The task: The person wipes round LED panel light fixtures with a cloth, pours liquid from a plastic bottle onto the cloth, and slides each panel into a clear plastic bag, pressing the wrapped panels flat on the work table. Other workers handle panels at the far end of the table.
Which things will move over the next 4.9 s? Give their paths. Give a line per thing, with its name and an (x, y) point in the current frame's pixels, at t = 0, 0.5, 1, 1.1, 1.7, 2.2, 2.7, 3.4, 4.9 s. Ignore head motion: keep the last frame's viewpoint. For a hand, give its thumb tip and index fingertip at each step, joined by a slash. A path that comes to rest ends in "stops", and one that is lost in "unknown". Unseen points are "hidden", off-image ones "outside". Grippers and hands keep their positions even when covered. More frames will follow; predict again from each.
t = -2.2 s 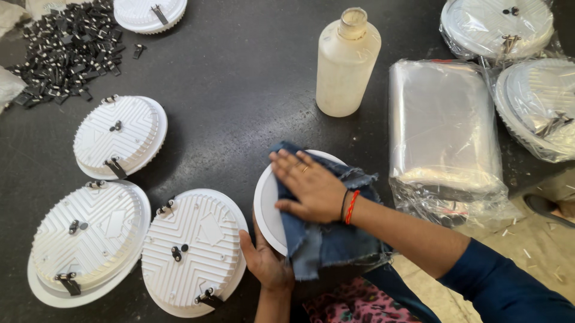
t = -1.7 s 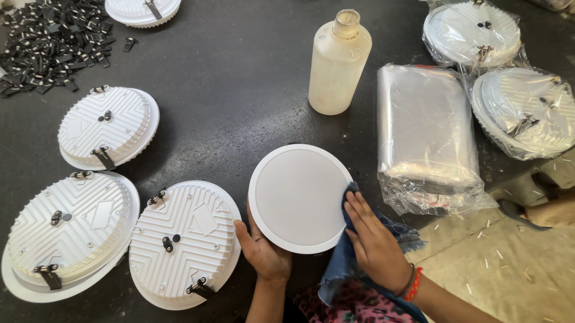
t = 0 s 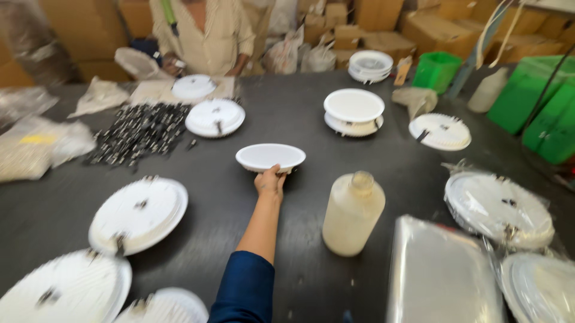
round white LED panel light: (270, 157) (275, 119) stops
blue denim cloth: hidden hidden hidden hidden outside (372, 209) (369, 212) (377, 221) (372, 213)
left hand: (279, 158)/(273, 154) (285, 123)/(282, 117) (269, 141)/(273, 133) (260, 152)/(264, 133) outside outside outside outside outside

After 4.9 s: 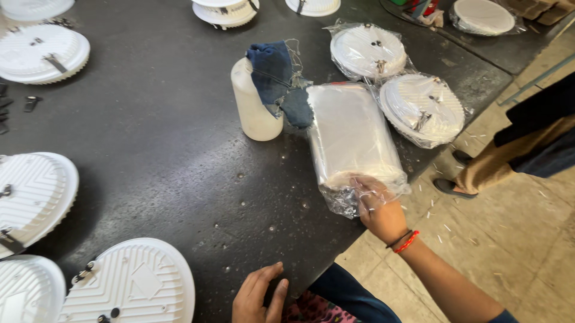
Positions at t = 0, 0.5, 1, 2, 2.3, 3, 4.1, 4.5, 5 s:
pack of clear plastic bags: (353, 144) (351, 146) (348, 143) (345, 139) (346, 137) (345, 131) (335, 138) stops
clear plastic bag: hidden hidden hidden hidden hidden hidden (320, 204) (259, 212) (217, 192)
left hand: (282, 282)/(278, 264) (281, 277)/(276, 263) (363, 230)/(359, 207) (366, 222)/(358, 187) (365, 215)/(345, 179) (363, 189)/(352, 163) (249, 222)/(214, 206) (313, 236)/(289, 203) (260, 197)/(236, 173)
right hand: (359, 199)/(355, 183) (355, 211)/(350, 202) (338, 176)/(334, 155) (360, 171)/(352, 163) (351, 169)/(346, 161) (346, 155)/(340, 149) (336, 102)/(337, 94) (286, 162)/(281, 156) (285, 207)/(283, 199)

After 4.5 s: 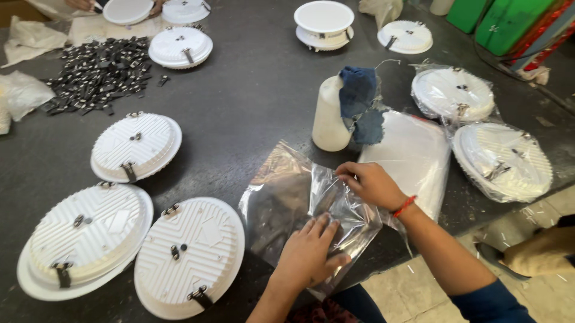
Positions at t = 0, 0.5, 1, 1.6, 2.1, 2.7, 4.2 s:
pack of clear plastic bags: (409, 166) (409, 166) (409, 166) (409, 166) (398, 176) (402, 123) (401, 123)
clear plastic bag: (305, 215) (274, 187) (282, 199) (279, 208) (277, 205) (277, 196) (278, 198)
left hand: (351, 253)/(335, 216) (309, 202)/(294, 175) (302, 191)/(288, 174) (298, 199)/(283, 181) (297, 201)/(281, 181) (321, 208)/(294, 172) (309, 197)/(312, 199)
right hand: (342, 178)/(339, 171) (333, 216)/(333, 208) (317, 224)/(321, 200) (380, 221)/(400, 217) (412, 231)/(410, 229) (409, 178)/(403, 154) (319, 208)/(327, 217)

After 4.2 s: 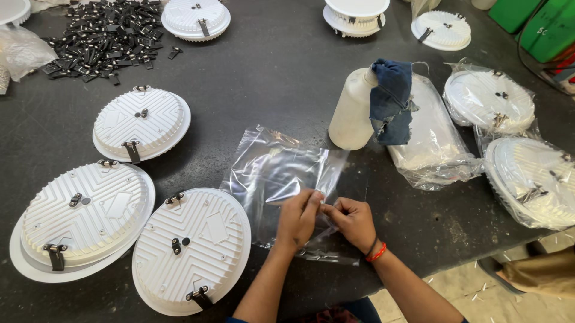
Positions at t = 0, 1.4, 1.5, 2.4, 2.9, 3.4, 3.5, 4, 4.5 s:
clear plastic bag: (286, 193) (315, 189) (308, 186) (297, 188) (289, 210) (281, 207) (305, 195) (314, 195) (299, 195)
round white LED panel light: (190, 250) (190, 250) (197, 245) (456, 205) (424, 198) (367, 243) (349, 245) (314, 200) (293, 177)
left hand: (319, 196)/(322, 199) (342, 216)/(339, 195) (341, 222)/(338, 198) (335, 196)/(333, 187) (345, 186)/(339, 182) (351, 180)/(350, 174) (376, 198)/(372, 196) (302, 244)/(303, 242) (282, 255)/(283, 246)
right hand: (328, 207)/(334, 217) (181, 197)/(197, 173) (183, 202)/(201, 183) (519, 219)/(514, 196) (459, 222)/(473, 213) (395, 253)/(412, 232) (375, 254)/(390, 228) (336, 241)/(330, 229) (296, 216)/(295, 181)

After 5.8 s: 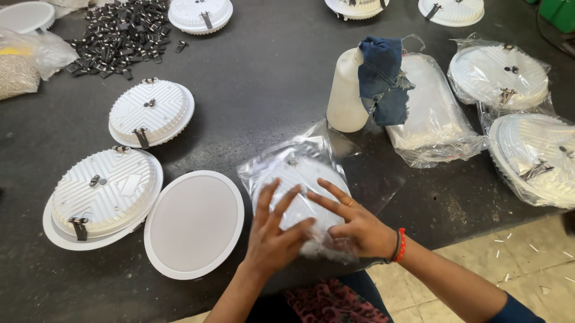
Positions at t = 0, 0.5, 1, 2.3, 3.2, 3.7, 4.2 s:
clear plastic bag: (298, 193) (318, 201) (316, 195) (447, 149) outside stops
clear plastic bag: (373, 184) (373, 184) (373, 184) (352, 208) (294, 162) (296, 170) (309, 175)
round white LED panel light: (301, 197) (320, 201) (314, 194) (442, 148) outside stops
left hand: (312, 231)/(313, 220) (322, 239)/(314, 187) (307, 200)/(315, 173) (359, 237)/(351, 192) (325, 180)/(320, 176) (312, 187)/(317, 169) (330, 197)/(327, 183)
right hand: (329, 243)/(341, 240) (335, 198)/(330, 198) (342, 197)/(318, 187) (495, 141)/(535, 116) (394, 184)/(389, 181) (327, 194)/(319, 184) (330, 199)/(330, 203)

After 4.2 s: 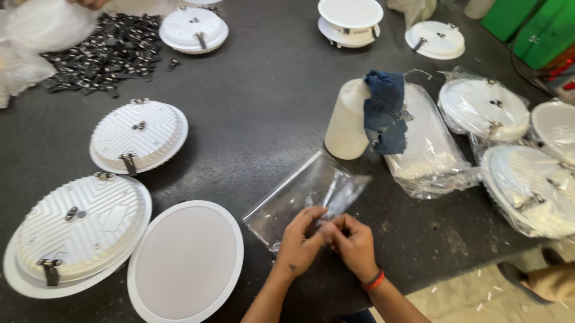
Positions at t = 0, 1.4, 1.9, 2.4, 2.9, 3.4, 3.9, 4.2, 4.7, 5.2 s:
clear plastic bag: (305, 202) (311, 220) (281, 202) (298, 211) (283, 201) (316, 200) (330, 188) (307, 200) (246, 208) (294, 192)
round white LED panel light: (185, 263) (242, 233) (413, 248) (330, 275) (318, 266) (313, 276) (324, 262) (330, 231) (273, 237) (295, 192)
left hand: (329, 227)/(325, 211) (338, 223)/(339, 211) (332, 198)/(335, 191) (355, 216)/(354, 212) (315, 206)/(322, 197) (347, 204)/(339, 202) (270, 206)/(268, 201) (294, 270)/(289, 269) (293, 181)/(296, 178) (279, 246)/(236, 227)
right hand: (327, 226)/(327, 230) (299, 232)/(303, 203) (463, 231)/(461, 217) (356, 234)/(357, 220) (346, 247)/(341, 229) (327, 268)/(337, 239) (348, 246)/(351, 221) (349, 225)/(350, 215) (303, 251)/(310, 220) (281, 229)/(293, 193)

